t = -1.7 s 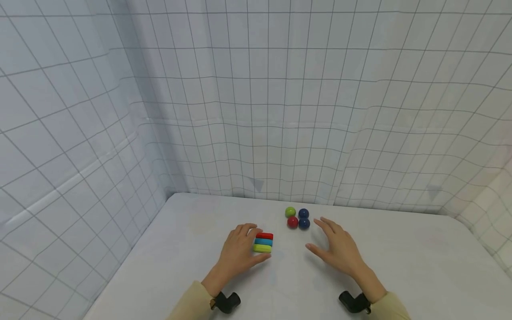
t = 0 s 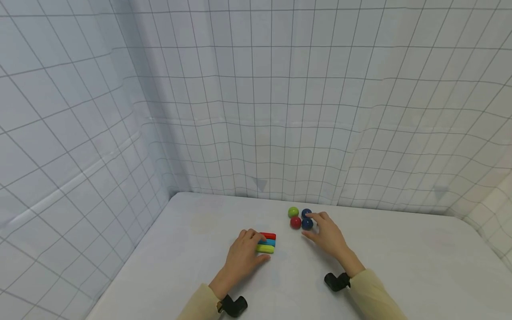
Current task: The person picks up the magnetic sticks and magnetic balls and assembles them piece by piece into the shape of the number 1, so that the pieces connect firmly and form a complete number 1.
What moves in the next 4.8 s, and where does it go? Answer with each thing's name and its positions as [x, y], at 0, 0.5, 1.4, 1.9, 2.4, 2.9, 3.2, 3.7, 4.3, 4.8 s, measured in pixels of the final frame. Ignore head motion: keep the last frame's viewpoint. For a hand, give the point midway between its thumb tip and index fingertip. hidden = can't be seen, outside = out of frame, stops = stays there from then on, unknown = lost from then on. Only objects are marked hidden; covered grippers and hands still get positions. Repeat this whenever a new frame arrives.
yellow-green magnetic stick: [266, 249] [265, 249] [266, 249] [266, 250] [268, 253] [272, 255] [275, 256] [282, 257] [289, 256] [289, 255]
dark blue magnetic ball: [307, 224] [307, 224] [307, 225] [309, 226] [309, 228] [312, 230] [313, 231] stops
left hand: [259, 249] [258, 249] [258, 249] [258, 251] [260, 253] [264, 256] [267, 258] [276, 258] [281, 257] [281, 257]
right hand: [296, 224] [295, 224] [297, 224] [296, 226] [296, 228] [299, 229] [300, 230] [300, 234] stops

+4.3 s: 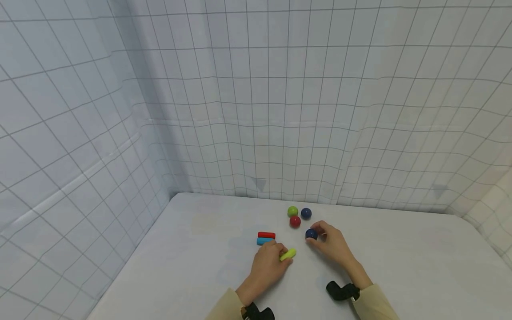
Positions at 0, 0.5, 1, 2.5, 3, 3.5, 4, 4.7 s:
yellow-green magnetic stick: [288, 255] [288, 255] [289, 254] [289, 254] [291, 254] [295, 252] stops
left hand: [281, 256] [281, 256] [281, 256] [282, 255] [285, 255] [288, 253] [290, 251] [292, 250]

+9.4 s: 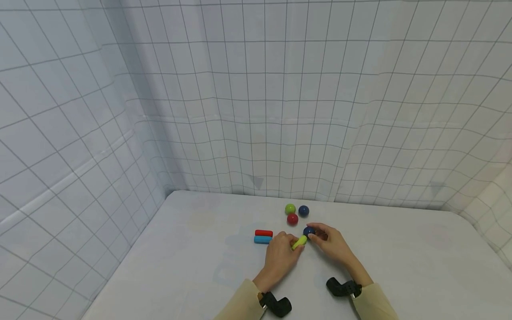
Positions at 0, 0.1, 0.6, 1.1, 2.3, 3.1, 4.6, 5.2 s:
left hand: [292, 244] [293, 244] [293, 245] [293, 244] [295, 245] [296, 245] [289, 224] [289, 218]

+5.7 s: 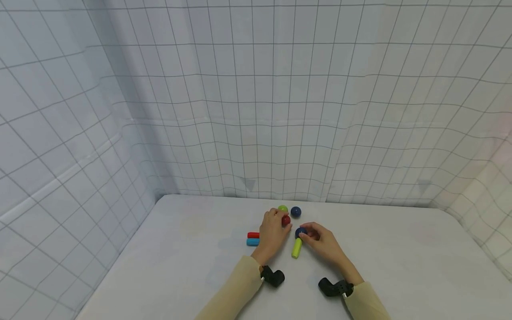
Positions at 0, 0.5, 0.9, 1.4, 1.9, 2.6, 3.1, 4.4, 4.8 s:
red magnetic ball: [286, 220] [285, 220] [286, 222] [287, 225] [285, 229] [284, 236] [284, 242] [283, 255] [286, 257]
left hand: [281, 219] [280, 219] [282, 221] [282, 223] [280, 226] [280, 234] [280, 241] [278, 255] [281, 257]

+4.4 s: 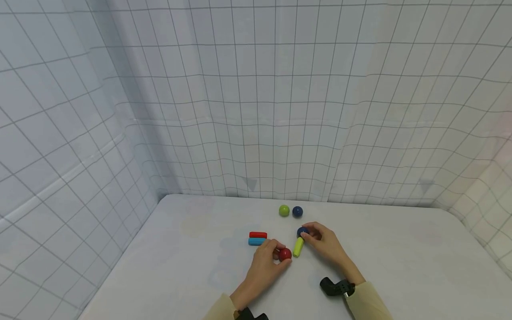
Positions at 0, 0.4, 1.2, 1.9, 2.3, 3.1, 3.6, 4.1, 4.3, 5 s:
red magnetic ball: [285, 254] [287, 257] [289, 258] [290, 259] stops
left hand: [279, 254] [282, 257] [283, 258] [285, 259] stops

